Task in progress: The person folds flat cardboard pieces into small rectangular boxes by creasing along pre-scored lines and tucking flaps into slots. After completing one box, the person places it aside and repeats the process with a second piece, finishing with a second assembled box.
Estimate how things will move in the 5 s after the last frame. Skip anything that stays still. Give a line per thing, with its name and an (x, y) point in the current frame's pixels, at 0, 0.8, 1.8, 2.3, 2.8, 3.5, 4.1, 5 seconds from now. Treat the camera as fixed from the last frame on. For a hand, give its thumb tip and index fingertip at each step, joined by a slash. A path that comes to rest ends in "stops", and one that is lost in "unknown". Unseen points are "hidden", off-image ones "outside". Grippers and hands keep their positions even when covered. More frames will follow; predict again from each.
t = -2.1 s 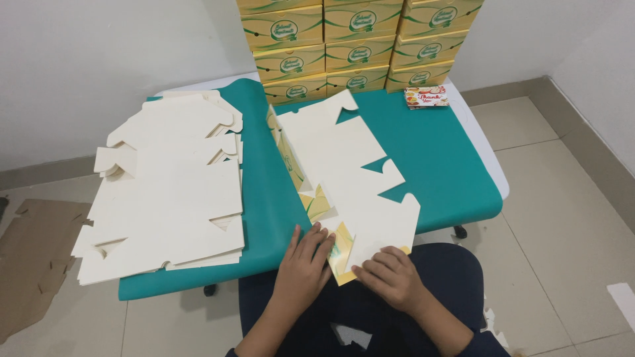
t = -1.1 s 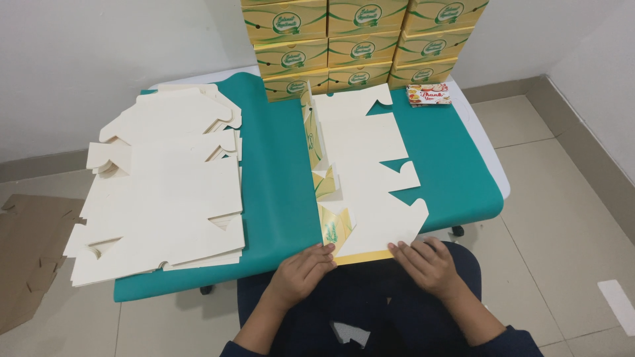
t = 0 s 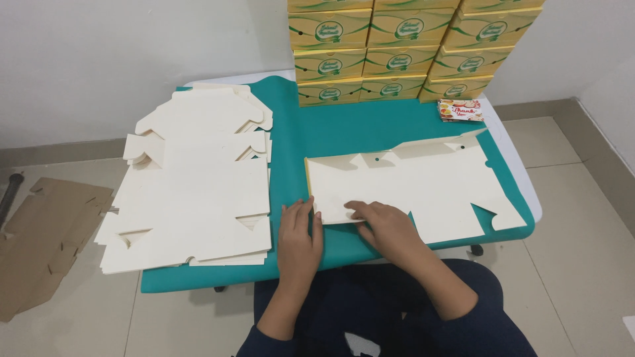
left hand: (319, 214)/(313, 198) (327, 237)/(321, 215) (338, 238)/(330, 215) (364, 234)/(370, 210) (371, 232)/(374, 211) (376, 231)/(373, 212) (406, 235)/(406, 206) (400, 235)/(399, 211)
right hand: (361, 226)/(348, 206) (323, 225)/(322, 212) (362, 236)/(351, 216) (390, 252)/(384, 221) (380, 205)/(379, 201) (397, 225)/(392, 209) (420, 247)/(419, 216) (411, 205)/(413, 201)

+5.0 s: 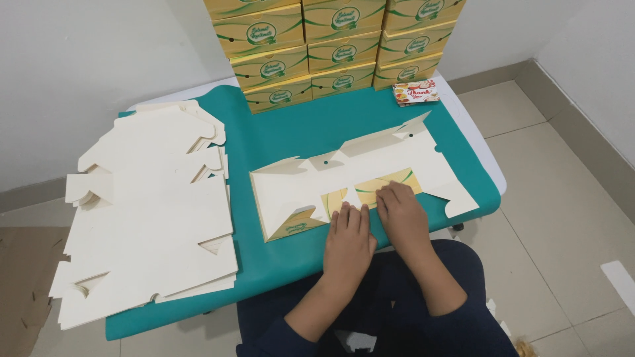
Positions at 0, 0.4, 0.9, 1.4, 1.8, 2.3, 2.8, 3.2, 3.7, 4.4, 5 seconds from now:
yellow and white cardboard snack box: (357, 181) (357, 182) (357, 182) (355, 183) (354, 182) (353, 180) (326, 156) (322, 148) (336, 144) stops
left hand: (370, 230)/(365, 206) (371, 230)/(364, 209) (371, 231)/(364, 208) (372, 232)/(364, 209) (373, 233)/(364, 209) (364, 224)/(362, 203) (347, 180)/(331, 152) (361, 164)/(366, 154) (378, 163)/(380, 157) (381, 172)/(381, 159) (362, 149)/(356, 134)
right hand: (377, 198)/(379, 194) (400, 204)/(397, 201) (411, 210)/(407, 198) (455, 196)/(454, 175) (429, 174)/(451, 156) (447, 175)/(457, 165) (415, 163)/(409, 155) (400, 160)/(402, 147) (415, 156)/(410, 149) (396, 160)/(389, 151) (393, 165)/(389, 147)

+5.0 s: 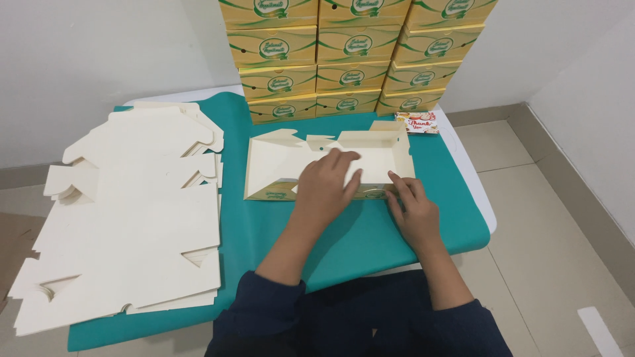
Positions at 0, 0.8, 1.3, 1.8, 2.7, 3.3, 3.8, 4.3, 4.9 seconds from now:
yellow and white cardboard snack box: (331, 162) (333, 168) (340, 157) (353, 151) (373, 146) (381, 148) (370, 171) (345, 181) (340, 169)
left hand: (362, 173)/(357, 158) (332, 196)/(320, 197) (351, 187)/(348, 184) (357, 185)/(354, 185) (370, 183)/(369, 179) (377, 192)/(375, 187) (348, 183)/(333, 185) (293, 193)/(291, 190) (333, 216)/(332, 199)
right hand: (390, 192)/(388, 174) (392, 190)/(392, 171) (390, 191)/(388, 173) (390, 191)/(388, 178) (389, 193)/(387, 183) (387, 195)/(384, 189) (434, 180)/(428, 165) (392, 202)/(383, 196) (381, 210)/(368, 197)

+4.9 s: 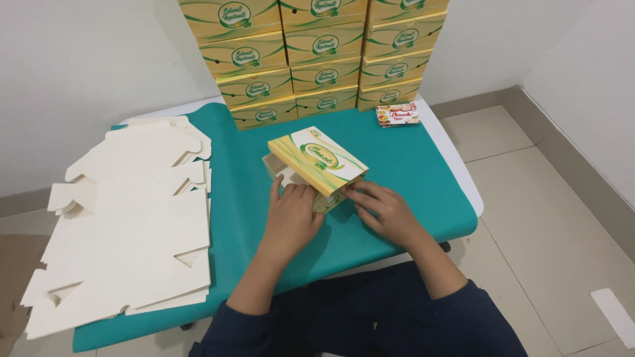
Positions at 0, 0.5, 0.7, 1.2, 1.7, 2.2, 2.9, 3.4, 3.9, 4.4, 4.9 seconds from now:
yellow and white cardboard snack box: (316, 167) (315, 155) (335, 136) (344, 143) (345, 145) stops
left hand: (314, 212)/(313, 196) (325, 199)/(327, 191) (320, 200)/(324, 191) (320, 204)/(322, 198) (316, 195)/(314, 187) (322, 201)/(322, 193) (324, 200)/(323, 194) (322, 193)/(316, 192) (316, 189)/(313, 189) (309, 186)/(306, 185) (318, 189)/(314, 187)
right hand: (357, 202)/(343, 191) (347, 195)/(357, 159) (366, 171)/(387, 140) (357, 178)/(350, 164) (372, 183)/(365, 181) (355, 187)/(355, 180) (351, 189)/(347, 184) (344, 195)/(338, 188) (344, 194)/(339, 189) (344, 195)/(340, 189) (340, 200)/(340, 191)

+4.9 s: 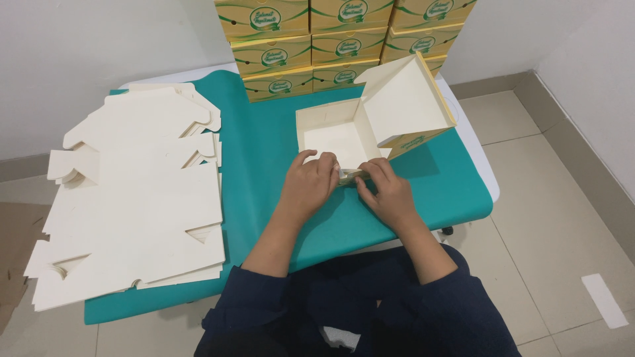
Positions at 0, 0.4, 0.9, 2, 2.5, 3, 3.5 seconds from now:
yellow and white cardboard snack box: (365, 125) (365, 125) (365, 128) (324, 123) (318, 118) stops
thank-you card: hidden hidden hidden (419, 89) (417, 89) (421, 59) (309, 155)
left hand: (338, 167)/(333, 165) (343, 173)/(341, 173) (323, 155)/(327, 148) (285, 116)/(287, 111) (280, 108)/(284, 105) (277, 117)/(281, 111) (276, 114)/(289, 106)
right hand: (358, 179)/(360, 170) (359, 178)/(359, 169) (367, 176)/(365, 173) (417, 107)/(410, 96) (415, 102)/(410, 98) (426, 72)/(430, 73) (317, 163)/(316, 161)

